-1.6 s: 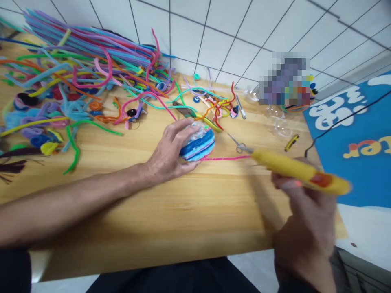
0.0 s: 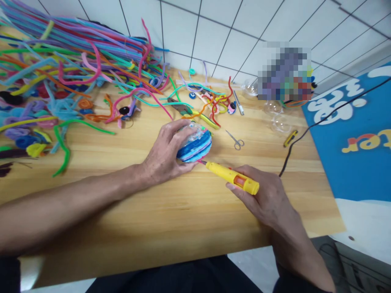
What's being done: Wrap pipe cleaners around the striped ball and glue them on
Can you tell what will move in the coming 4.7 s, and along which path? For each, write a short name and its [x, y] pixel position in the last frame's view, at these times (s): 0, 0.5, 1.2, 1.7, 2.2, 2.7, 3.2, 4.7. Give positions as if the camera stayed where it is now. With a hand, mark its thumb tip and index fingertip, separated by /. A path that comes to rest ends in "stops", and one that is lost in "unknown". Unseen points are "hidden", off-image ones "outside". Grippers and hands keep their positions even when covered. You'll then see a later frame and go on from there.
yellow hot glue gun: [233, 177] [236, 180] [235, 184] [238, 185] [232, 185] [232, 184] [232, 184] [233, 180]
pink pipe cleaner: [202, 162] [202, 163] [202, 163] [204, 163] [221, 164] [203, 163] [202, 163] [206, 164]
right hand: [228, 181]/[223, 170] [231, 184]/[229, 174] [235, 186]/[229, 177] [239, 187]/[233, 177] [234, 185]/[230, 178] [232, 185]/[226, 175] [233, 185]/[227, 177] [232, 183]/[228, 174]

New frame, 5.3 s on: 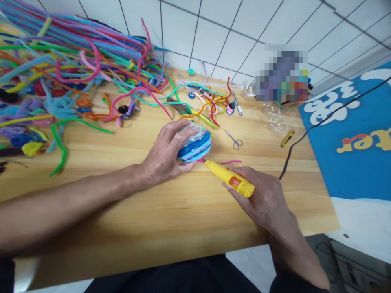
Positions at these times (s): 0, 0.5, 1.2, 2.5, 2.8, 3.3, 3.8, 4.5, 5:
yellow hot glue gun: [230, 177] [234, 175] [236, 174] [236, 173] [238, 171] [239, 170] [236, 173] [238, 176] [258, 159]
pink pipe cleaner: [221, 164] [203, 153] [205, 151] [217, 156] [219, 154] [220, 154] [220, 157] [221, 160] [210, 156]
left hand: [195, 159]/[200, 131] [197, 161]/[194, 125] stops
right hand: [227, 181]/[225, 173] [228, 178]/[225, 169] [227, 177]/[228, 172] [228, 175]/[229, 172] [233, 174]/[231, 172] [234, 173]/[233, 172] [229, 175]/[228, 173] [231, 179]/[230, 174] [245, 162]/[248, 167]

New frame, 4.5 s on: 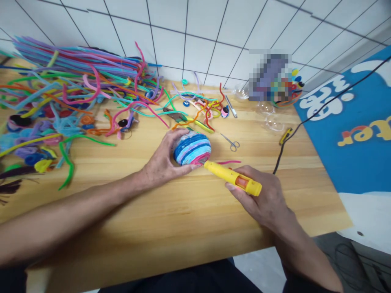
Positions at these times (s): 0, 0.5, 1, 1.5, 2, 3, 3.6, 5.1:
yellow hot glue gun: [233, 177] [252, 159] [260, 129] [260, 133] stops
pink pipe cleaner: [218, 163] [207, 160] [211, 157] [201, 155] [200, 153] [199, 155] stops
right hand: [228, 181]/[226, 176] [240, 163]/[244, 168] [252, 130]/[254, 136] [206, 162]/[204, 158] [204, 154]/[207, 155] [203, 155]/[206, 156] [202, 157]/[205, 157] [198, 157]/[202, 158]

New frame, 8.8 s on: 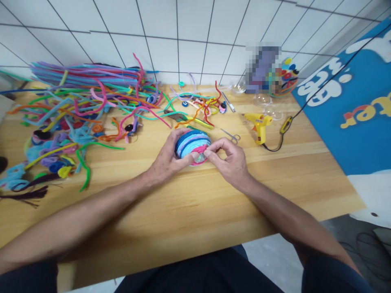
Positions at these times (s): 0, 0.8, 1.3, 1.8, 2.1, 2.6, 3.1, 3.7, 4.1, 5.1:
blue striped ball: [192, 146] [194, 146] [193, 147] [191, 145] [188, 142] [188, 141] [188, 142] [188, 140] [190, 141] [191, 141]
yellow hot glue gun: [258, 124] [258, 124] [258, 124] [263, 117] [248, 147] [225, 154] [220, 160] [243, 150] [234, 152] [232, 154]
pink pipe cleaner: [201, 150] [202, 150] [213, 151] [211, 144] [204, 136] [207, 135] [207, 137] [204, 140] [203, 145] [206, 144]
left hand: [198, 156]/[189, 132] [197, 159]/[189, 131] [197, 160]/[188, 133] [197, 154]/[186, 129] [193, 146]/[182, 126] [193, 146]/[183, 126] [193, 147]/[184, 126] [194, 153]/[180, 123] [195, 154]/[184, 126] [197, 157]/[185, 126]
right hand: [204, 150]/[208, 154] [205, 151]/[209, 154] [253, 134]/[262, 141] [253, 122]/[253, 123] [238, 151]/[236, 145] [224, 158]/[218, 149] [220, 163]/[214, 155] [231, 157]/[229, 154] [228, 160]/[226, 158] [226, 161]/[227, 162]

